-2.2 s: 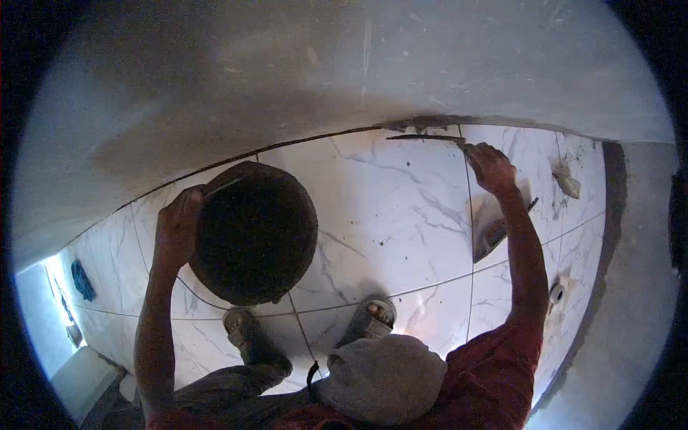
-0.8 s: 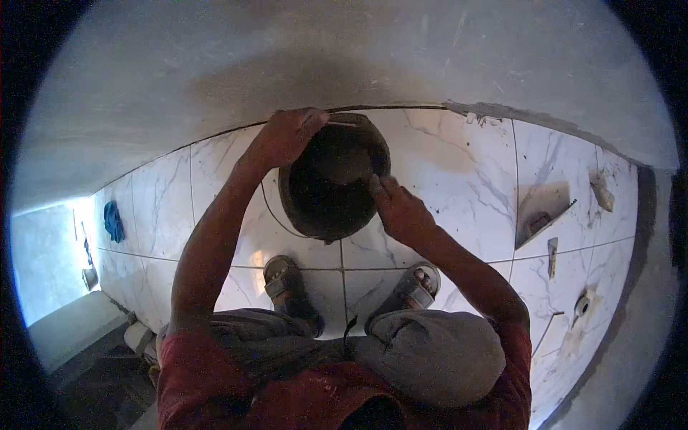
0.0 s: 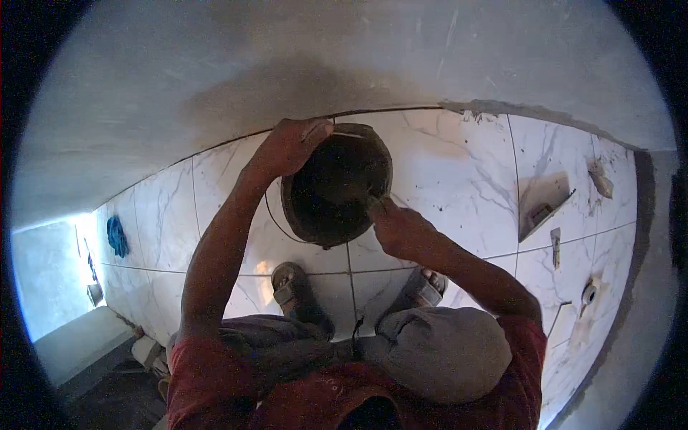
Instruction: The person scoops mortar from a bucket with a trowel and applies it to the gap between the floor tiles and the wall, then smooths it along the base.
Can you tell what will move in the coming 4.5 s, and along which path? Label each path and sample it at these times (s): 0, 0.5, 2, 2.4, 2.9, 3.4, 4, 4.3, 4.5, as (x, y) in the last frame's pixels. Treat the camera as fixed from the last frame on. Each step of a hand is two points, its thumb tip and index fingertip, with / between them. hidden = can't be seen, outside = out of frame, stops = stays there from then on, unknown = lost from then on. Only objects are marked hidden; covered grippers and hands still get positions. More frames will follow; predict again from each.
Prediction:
mortar bucket: (337, 184) (341, 183) (334, 180) (322, 176) (319, 177) (319, 184) (340, 195) (341, 184) (339, 184)
pointed trowel with wooden handle: (359, 196) (375, 196) (370, 189) (372, 211) (435, 233) (407, 234) (405, 203) (413, 182) (410, 187)
left hand: (330, 125)/(326, 127) (340, 123)/(330, 128) (330, 120)/(322, 125) (311, 110)/(302, 120) (300, 111)/(300, 116) (309, 120)/(307, 125) (357, 140)/(357, 138) (335, 127)/(334, 126) (332, 122)/(328, 126)
right hand: (384, 229)/(374, 201) (391, 217)/(382, 192) (394, 222)/(388, 193) (400, 247)/(396, 223) (452, 267)/(454, 251) (432, 254)/(431, 258) (427, 232)/(432, 219) (431, 211)/(437, 200) (427, 211)/(431, 198)

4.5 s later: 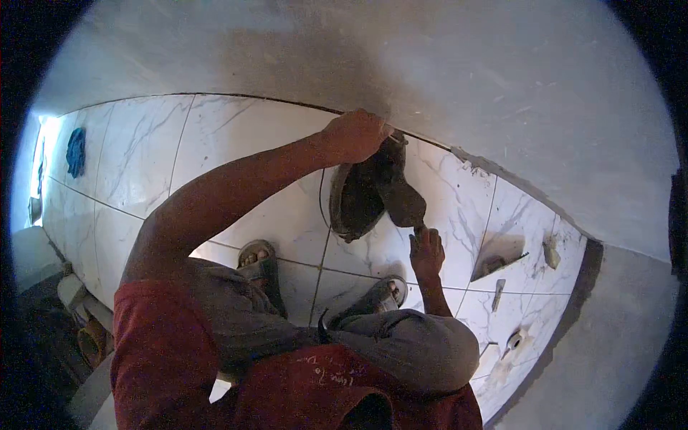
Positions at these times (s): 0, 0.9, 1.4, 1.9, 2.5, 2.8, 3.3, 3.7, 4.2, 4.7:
mortar bucket: (363, 187) (311, 176) (306, 170) (317, 172) (317, 174) (317, 176) (319, 177) (323, 179) stops
pointed trowel with wooden handle: (406, 209) (463, 166) (471, 175) (487, 168) (453, 160) (455, 147) (444, 153) (466, 165) (475, 160) (483, 164)
left hand: (384, 131)/(374, 131) (289, 119)/(284, 124) (278, 109)/(270, 119) (298, 113)/(288, 119) (301, 122)/(292, 119) (301, 119)/(292, 122) (307, 117)/(295, 124) (313, 120)/(301, 126) (313, 122)/(301, 124) (314, 116)/(302, 121)
right hand: (414, 234)/(422, 224) (469, 193)/(473, 185) (483, 197)/(486, 189) (495, 193)/(498, 182) (469, 184)/(473, 172) (473, 168)/(474, 157) (463, 178)/(468, 173) (474, 192)/(478, 185) (488, 183)/(492, 175) (494, 187)/(496, 180)

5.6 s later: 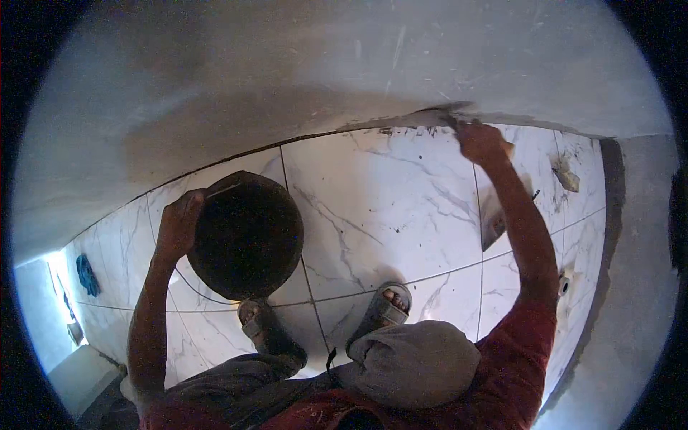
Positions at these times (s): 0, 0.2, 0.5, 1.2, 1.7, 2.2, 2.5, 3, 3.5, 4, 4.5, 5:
pointed trowel with wooden handle: (441, 118) (474, 119) (511, 137) (415, 124) (501, 123) (495, 149) (443, 136) (487, 120) (506, 143) (455, 121) (499, 120) (465, 145)
left hand: (202, 192)/(204, 194) (199, 192)/(202, 193) (198, 192)/(202, 195) (212, 190)/(213, 190) (208, 192)/(211, 191) (210, 189)/(211, 188) (216, 189)/(216, 188) (207, 186)/(210, 189) (208, 187)/(209, 189) (220, 186)/(219, 186) (205, 186)/(205, 188) (206, 183)/(208, 186)
right hand: (459, 135)/(462, 125) (492, 135)/(498, 129) (526, 157)/(532, 154) (439, 142)/(439, 133) (515, 138)/(522, 137) (510, 170)/(516, 168) (466, 155)/(469, 147) (503, 139)/(506, 129) (520, 165)/(525, 160) (475, 141)/(478, 132) (513, 136)/(516, 128) (486, 168)/(490, 160)

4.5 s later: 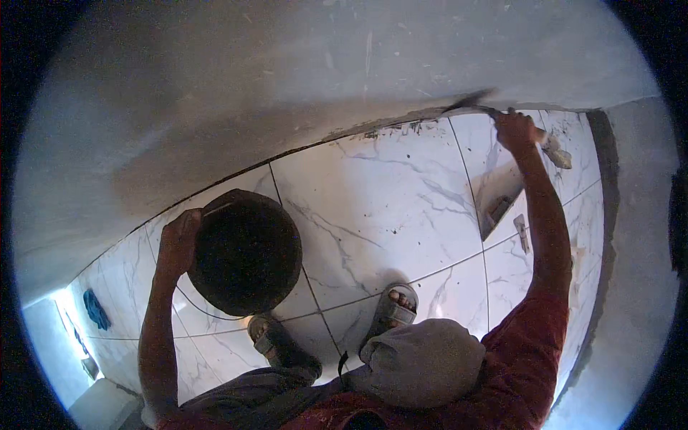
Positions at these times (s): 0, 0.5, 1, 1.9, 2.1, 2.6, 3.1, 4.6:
mortar bucket: (244, 253) (244, 251) (241, 255) (242, 258) (249, 261) (262, 273) (258, 251) (246, 252)
pointed trowel with wooden handle: (482, 109) (451, 138) (434, 121) (394, 134) (310, 236) (297, 256) (295, 224) (451, 125)
left hand: (199, 212)/(200, 213) (199, 209)/(202, 212) (197, 213)/(202, 215) (205, 213)/(208, 214) (218, 218)/(220, 212) (253, 226)/(246, 224) (226, 211)/(226, 200) (192, 213)/(198, 220)
right hand: (498, 123)/(499, 114) (474, 158)/(477, 150) (460, 137)/(463, 129) (416, 163)/(416, 152) (349, 250)/(350, 240) (302, 258)/(307, 253) (328, 242)/(330, 230) (469, 144)/(469, 135)

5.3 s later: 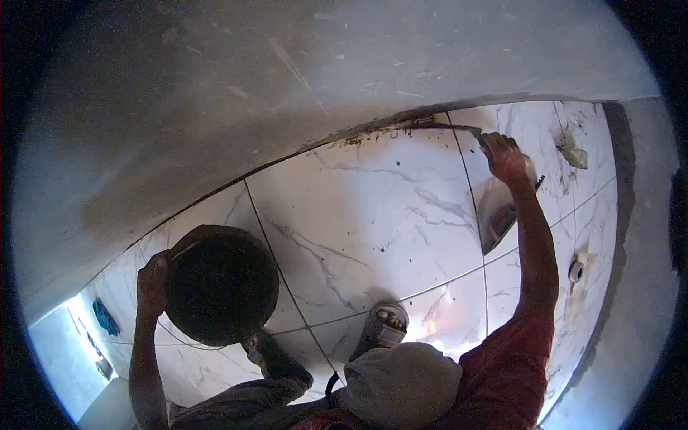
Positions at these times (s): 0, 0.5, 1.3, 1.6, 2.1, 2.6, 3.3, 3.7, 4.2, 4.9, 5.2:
pointed trowel with wooden handle: (460, 128) (469, 124) (474, 111) (446, 124) (452, 124) (438, 131) (403, 129) (433, 113) (441, 132) (488, 109) (488, 126)
right hand: (485, 142)/(485, 133) (493, 138)/(491, 127) (498, 128)/(498, 115) (478, 137)/(475, 125) (482, 143)/(478, 129) (474, 151)/(471, 137) (439, 144)/(433, 130) (464, 128)/(463, 119) (475, 154)/(475, 147) (510, 126)/(514, 119) (515, 142)/(518, 137)

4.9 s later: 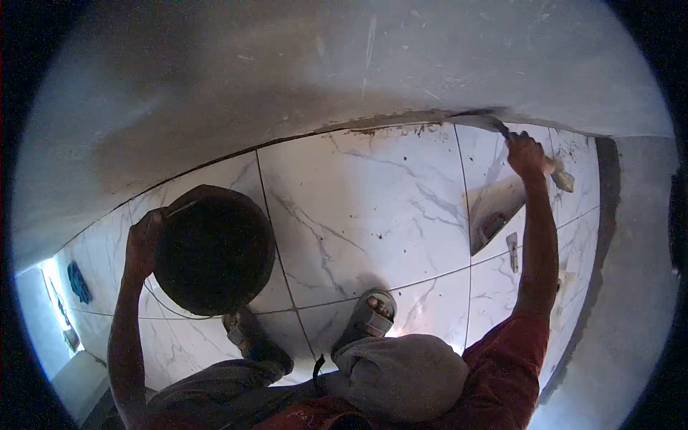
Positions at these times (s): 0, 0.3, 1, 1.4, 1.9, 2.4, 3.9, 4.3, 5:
mortar bucket: (214, 250) (213, 250) (216, 253) (224, 259) (226, 259) (222, 260) (202, 256) (204, 249) (218, 247)
pointed trowel with wooden handle: (492, 124) (491, 137) (454, 183) (431, 148) (403, 158) (397, 156) (263, 270) (335, 243) (289, 234)
left hand: (161, 213)/(168, 211) (161, 210)/(169, 209) (166, 215)/(175, 212) (171, 213)/(178, 211) (176, 213)/(181, 207) (171, 213)/(178, 211) (169, 197)/(177, 195) (168, 189)/(173, 186) (190, 186)/(188, 183)
right hand: (510, 140)/(514, 135) (512, 154)/(516, 151) (463, 210)/(455, 206) (438, 156)/(426, 150) (411, 167)/(395, 160) (405, 164)/(390, 161) (305, 291)/(298, 284) (365, 271)/(372, 262) (319, 258)/(321, 248)

